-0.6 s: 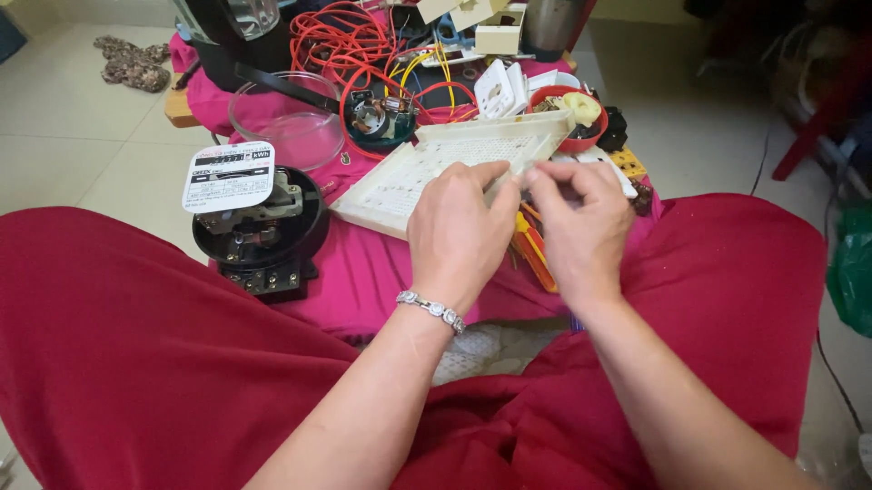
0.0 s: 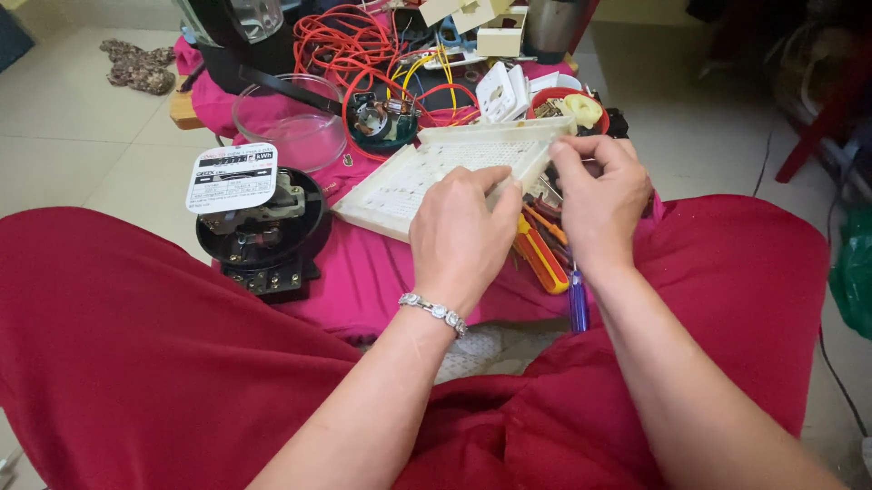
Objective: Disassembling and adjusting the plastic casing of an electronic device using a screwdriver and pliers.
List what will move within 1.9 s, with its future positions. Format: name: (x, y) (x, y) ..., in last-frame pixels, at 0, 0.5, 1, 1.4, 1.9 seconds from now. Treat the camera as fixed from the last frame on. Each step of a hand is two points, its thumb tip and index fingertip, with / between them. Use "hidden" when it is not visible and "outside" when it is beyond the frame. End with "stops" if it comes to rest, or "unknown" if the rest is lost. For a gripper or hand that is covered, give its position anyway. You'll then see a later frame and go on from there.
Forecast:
left hand: (508, 188)/(505, 175) (494, 158)/(493, 169) (460, 217)/(452, 174) (458, 212)/(450, 173) (461, 205)/(457, 169)
right hand: (558, 150)/(560, 146) (554, 141)/(562, 132) (538, 123)/(535, 116) (534, 120)/(533, 115) (537, 107)/(540, 107)

